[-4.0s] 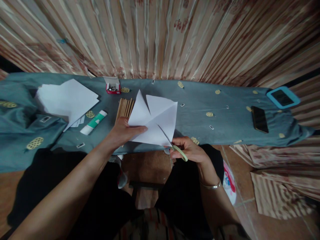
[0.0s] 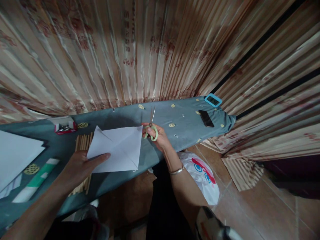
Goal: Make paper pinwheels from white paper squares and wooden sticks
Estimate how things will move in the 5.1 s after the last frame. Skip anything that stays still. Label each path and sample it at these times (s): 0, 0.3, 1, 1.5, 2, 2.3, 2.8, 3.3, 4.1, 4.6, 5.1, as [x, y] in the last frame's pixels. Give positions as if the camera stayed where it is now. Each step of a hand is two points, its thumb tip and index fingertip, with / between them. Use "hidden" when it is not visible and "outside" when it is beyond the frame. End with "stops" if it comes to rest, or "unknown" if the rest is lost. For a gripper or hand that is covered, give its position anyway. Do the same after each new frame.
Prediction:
white paper square with diagonal slits: [117, 148] [121, 152] [120, 133] [112, 138] [113, 136] [109, 141] [99, 137] [105, 141] [121, 135] [112, 143] [98, 137]
green-handled scissors: [151, 127] [149, 130] [149, 129] [144, 133] [143, 134] [141, 135] [138, 138] [146, 133] [147, 132] [137, 138] [131, 147]
left hand: [112, 154]/[110, 154] [116, 156]/[113, 157] [117, 153]/[117, 146] [116, 150]/[112, 143] [111, 148]/[109, 141] [114, 150]/[107, 140] [107, 147]/[98, 137] [109, 153]/[102, 143] [107, 151]/[111, 142] [120, 152]/[115, 142] [107, 147]/[103, 146]
right hand: [145, 129]/[141, 126] [139, 139]/[140, 132] [139, 131]/[143, 131] [132, 138]/[137, 138] [132, 137]/[137, 137] [130, 139]/[134, 139] [132, 138]/[130, 142] [138, 137]/[138, 134] [137, 139]/[141, 134] [125, 148]/[131, 139] [122, 154]/[126, 152]

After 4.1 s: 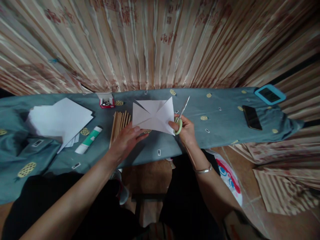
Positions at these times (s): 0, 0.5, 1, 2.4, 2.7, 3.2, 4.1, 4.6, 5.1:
white paper square with diagonal slits: [154, 116] [144, 122] [133, 114] [131, 112] [131, 112] [130, 111] [130, 112] [132, 114] [133, 114]
green-handled scissors: [180, 118] [168, 123] [162, 130] [158, 142] stops
left hand: [142, 128]/[144, 121] [151, 132]/[146, 122] [140, 125]/[136, 123] [139, 123]/[135, 121] [138, 124]/[135, 120] [138, 123]/[135, 121] [139, 123]/[135, 123] [140, 125]/[139, 126] [142, 126]/[139, 126]
right hand: [168, 123]/[172, 119] [155, 130]/[161, 122] [154, 134]/[155, 134] [153, 150]/[153, 150] stops

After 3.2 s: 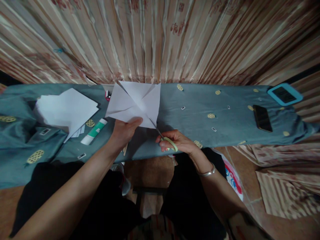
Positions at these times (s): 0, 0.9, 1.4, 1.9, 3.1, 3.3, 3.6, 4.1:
white paper square with diagonal slits: [136, 104] [136, 104] [138, 106] [139, 107] [141, 108] [142, 108] [143, 109] [145, 111]
left hand: [144, 117]/[141, 114] [145, 117]/[141, 117] [146, 118]/[145, 119] [149, 119]/[145, 119] [150, 122]/[145, 119] [150, 122]/[146, 120] [150, 123]/[145, 121] [151, 125]/[147, 123]

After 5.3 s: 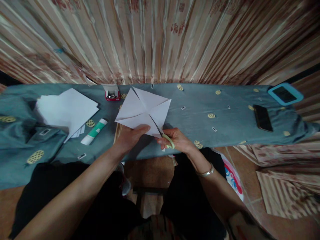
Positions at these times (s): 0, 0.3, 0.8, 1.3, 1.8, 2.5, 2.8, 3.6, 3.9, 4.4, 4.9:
white paper square with diagonal slits: [145, 111] [146, 113] [141, 109] [156, 121] stops
green-handled scissors: [162, 135] [163, 136] [185, 131] [195, 114] [194, 115] [192, 117] stops
left hand: [152, 126]/[147, 121] [152, 125]/[147, 117] [144, 121]/[140, 116] [158, 132]/[156, 126] [146, 130]/[139, 111] [159, 141]/[158, 127] stops
right hand: [155, 144]/[159, 144] [157, 147]/[160, 144] [177, 138]/[179, 130] [192, 122]/[198, 113] [192, 123]/[197, 112] [193, 122]/[194, 120] [194, 122]/[195, 120] [162, 125]/[160, 120] stops

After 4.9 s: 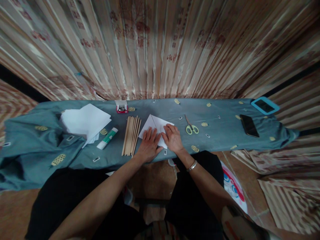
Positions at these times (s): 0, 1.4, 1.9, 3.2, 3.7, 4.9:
green and white glue stick: [108, 138] [108, 138] hidden [109, 136] [147, 136] [168, 122]
white glue stick cap: [102, 145] [102, 145] hidden hidden [142, 147] [116, 133]
left hand: [162, 148]/[161, 135] [159, 146]/[159, 133] [123, 133]/[123, 125] [108, 141]/[107, 135] [149, 140]/[150, 139] [118, 135]/[119, 130]
right hand: [163, 133]/[163, 127] [172, 124]/[167, 121] [166, 128]/[164, 123] [165, 128]/[162, 124] [151, 137]/[145, 135] [168, 119]/[165, 120]

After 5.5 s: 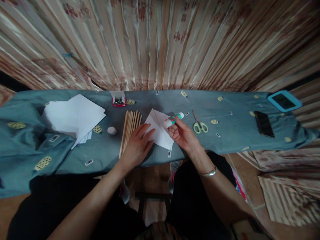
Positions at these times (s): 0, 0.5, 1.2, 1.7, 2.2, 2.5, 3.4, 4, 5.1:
green and white glue stick: [174, 120] [173, 120] [168, 123] [169, 123] [170, 126] [170, 127] [169, 129] [166, 129] [169, 126]
left hand: [151, 140]/[154, 131] [165, 149]/[166, 136] stops
right hand: [173, 116]/[172, 120] [167, 122]/[170, 120] [164, 125]/[168, 121] [165, 126]/[169, 122] [165, 129]/[168, 123] [166, 130]/[168, 124] [166, 132]/[167, 126] [163, 132]/[163, 125] [165, 129]/[166, 123]

